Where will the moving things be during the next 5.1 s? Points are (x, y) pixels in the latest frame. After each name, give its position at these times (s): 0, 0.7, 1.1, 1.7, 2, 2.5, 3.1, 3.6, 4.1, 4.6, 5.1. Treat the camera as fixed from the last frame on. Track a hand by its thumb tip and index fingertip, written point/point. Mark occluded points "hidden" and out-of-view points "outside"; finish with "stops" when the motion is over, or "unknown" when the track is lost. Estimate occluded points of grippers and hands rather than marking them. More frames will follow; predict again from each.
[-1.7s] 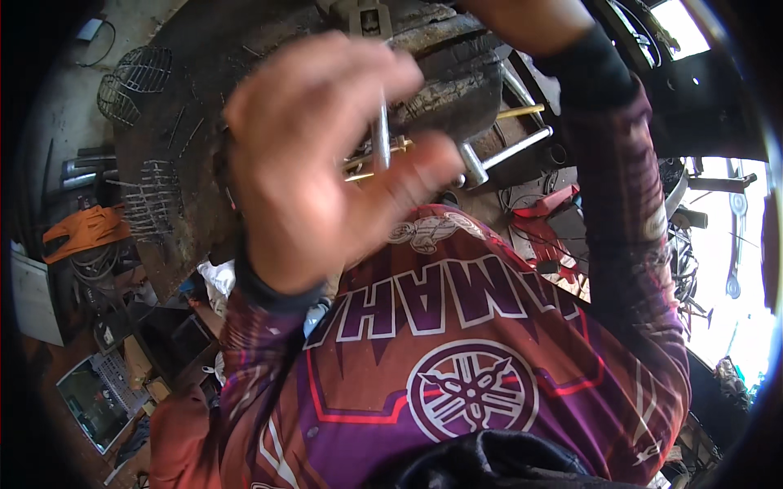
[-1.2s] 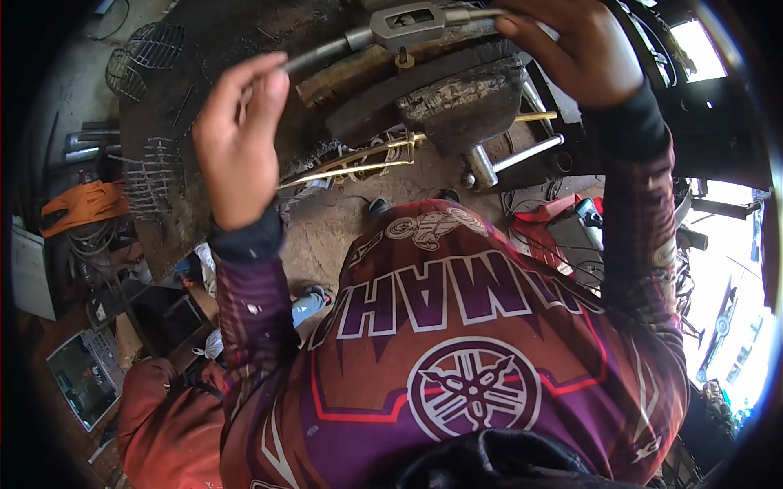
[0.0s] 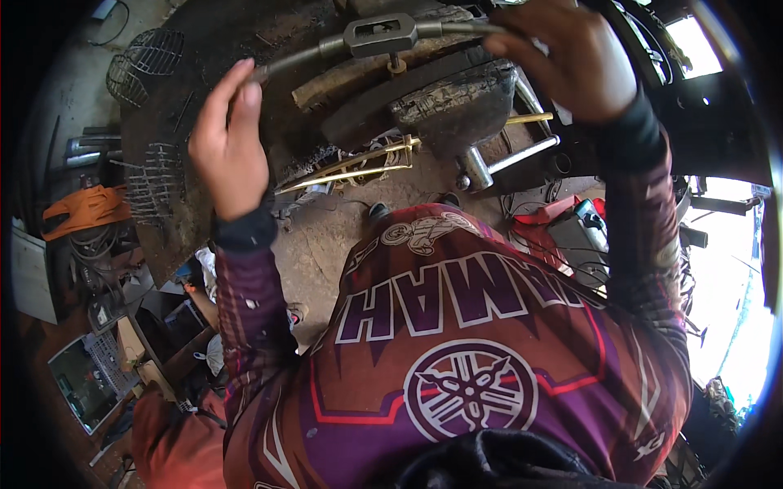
steel tap wrench: (380, 33) (380, 30) (379, 26) (389, 39) (391, 39) (368, 46) (378, 23) (397, 19) (386, 36) (407, 16) (413, 25)
left hand: (256, 85)/(249, 68) outside (426, 173)/(420, 133) outside outside (360, 146)/(355, 127) outside (374, 144)/(367, 134) outside (517, 163)/(496, 134) (321, 40)/(296, 27)
right hand: (494, 32)/(491, 14) (395, 182)/(432, 133) outside (459, 121)/(471, 70) (475, 61)/(465, 21) outside (512, 107)/(496, 66) outside (441, 208)/(449, 79) outside (504, 38)/(492, 19)

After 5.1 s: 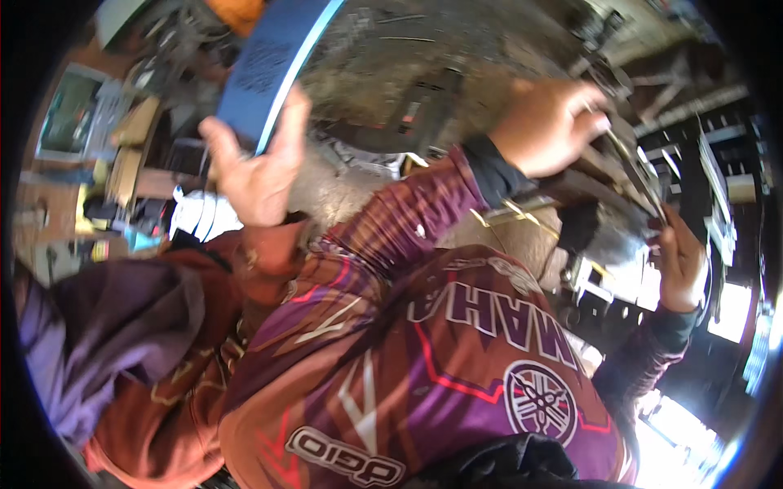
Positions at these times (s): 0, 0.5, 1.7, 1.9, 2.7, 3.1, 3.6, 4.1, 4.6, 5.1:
steel tap wrench: (634, 171) (636, 164) (631, 136) (637, 160) (626, 160) (630, 156) (653, 192) (636, 159) (633, 162) (623, 125)
left hand: (601, 127)/(593, 102) (621, 265)/(629, 223) (635, 282)/(638, 250) (615, 232)/(617, 215) (604, 195)/(596, 139) (625, 179)/(598, 145) (637, 267)/(640, 222) (613, 203)/(620, 187) (614, 139)/(602, 116) (641, 268)/(640, 246)
right hand: (660, 220)/(656, 201) (667, 152)/(656, 148) (638, 121)/(625, 108) (650, 124)/(642, 130) (673, 207)/(660, 195) (650, 236)/(640, 232) (666, 158)/(659, 136) (653, 149)/(645, 134) (659, 219)/(653, 215) (640, 130)/(620, 106)

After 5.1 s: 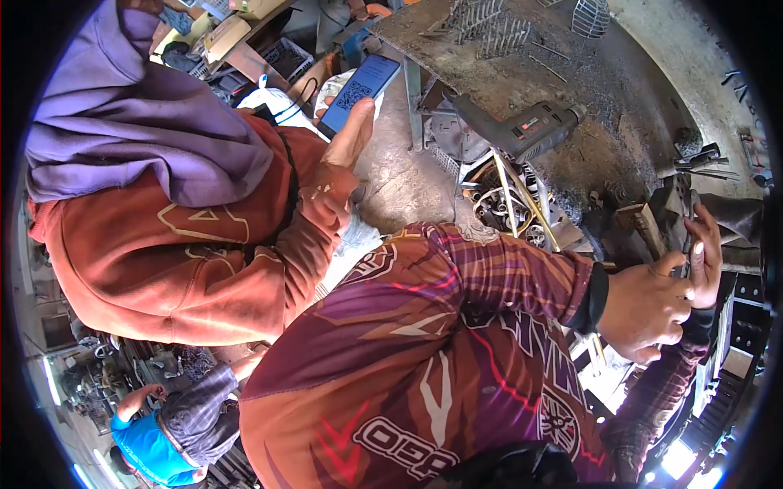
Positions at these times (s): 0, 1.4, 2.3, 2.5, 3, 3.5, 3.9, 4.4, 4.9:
steel tap wrench: (688, 232) (679, 257) (675, 257) (678, 262) (677, 258) (676, 262) (690, 266) (680, 261) (680, 263)
left hand: (648, 355)/(657, 335) (292, 54)/(280, 62) (650, 213)/(661, 189) (650, 273)/(678, 243) (647, 272)/(675, 241) (656, 269)/(670, 207) (699, 271)/(701, 243) (655, 245)/(668, 231) (699, 246)/(697, 236)
right hand: (697, 245)/(690, 221) (688, 328)/(680, 302) (689, 331)/(680, 310) (688, 331)/(680, 311) (691, 333)/(682, 315) (680, 333)/(669, 331) (635, 308)/(643, 305) (682, 286)/(690, 261) (637, 281)/(643, 295)

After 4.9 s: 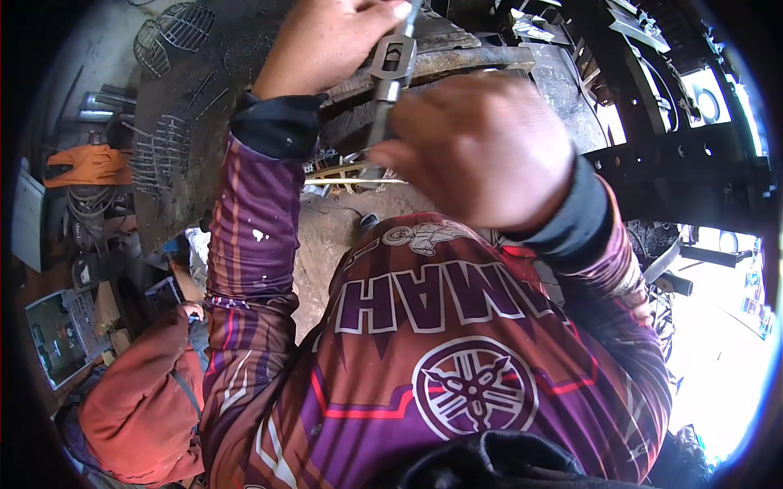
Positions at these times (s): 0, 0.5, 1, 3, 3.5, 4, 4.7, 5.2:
left hand: (404, 1)/outside (356, 113)/(348, 76) (335, 24)/(299, 16) unknown
right hand: (381, 159)/(419, 141) (458, 39)/(445, 2) (454, 147)/(463, 102) (620, 119)/(620, 101) (653, 167)/(642, 107) (641, 101)/(596, 59) (510, 67)/(501, 61) (512, 80)/(499, 68)

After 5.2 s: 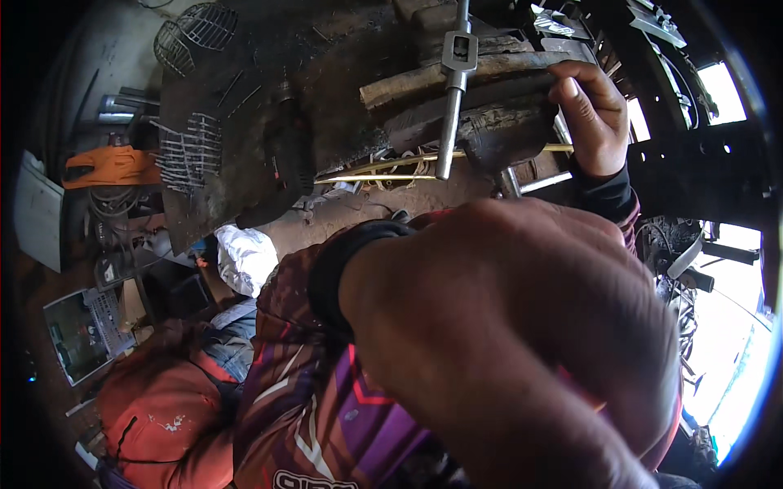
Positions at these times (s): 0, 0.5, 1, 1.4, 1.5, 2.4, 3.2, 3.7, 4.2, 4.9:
steel tap wrench: (460, 51) (460, 51) (460, 51) (454, 46) (454, 49) (461, 61) (454, 50) (465, 55) (467, 66) (458, 52)
left hand: outside (488, 487)/(533, 451) (492, 486)/(504, 448) (463, 157)/(456, 135) (449, 153)/(441, 134) (479, 150)/(468, 106) outside (372, 68)/(363, 48) (477, 49)/(463, 34) (407, 13)/outside
right hand: (558, 82)/(545, 70) (561, 74)/(545, 60) (538, 46)/(527, 28) (473, 25)/outside (473, 23)/outside (512, 28)/(510, 15) (429, 140)/(429, 125) (513, 65)/(525, 62) (454, 148)/(475, 145) (497, 164)/(512, 139)

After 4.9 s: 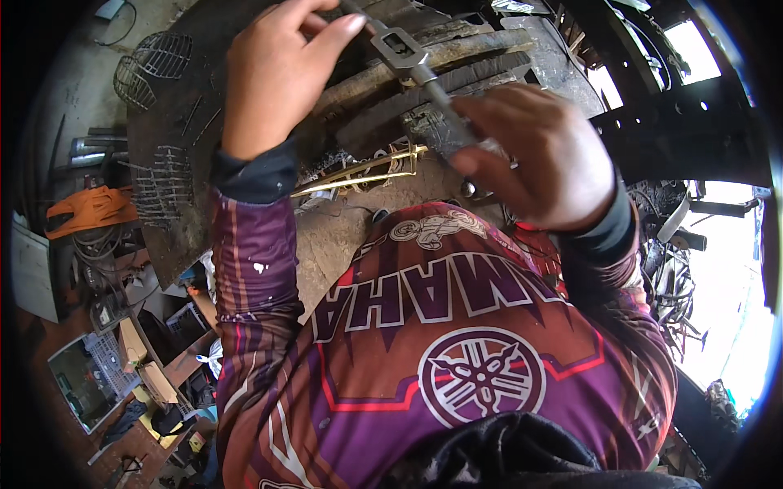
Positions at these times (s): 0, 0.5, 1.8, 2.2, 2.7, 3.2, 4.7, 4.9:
left hand: (343, 17)/(320, 4) (341, 111)/(353, 74) (337, 39)/(319, 23) (390, 96)/(392, 40) (323, 43)/(300, 34) (349, 116)/(347, 56) (468, 164)/(413, 57) (474, 178)/(417, 67)
right hand: (455, 160)/(470, 131) (447, 36)/(461, 19) (479, 115)/(478, 106) (442, 93)/(431, 78) (477, 158)/(467, 130) (453, 23)/outside (465, 123)/(465, 122) (455, 123)/(452, 115)

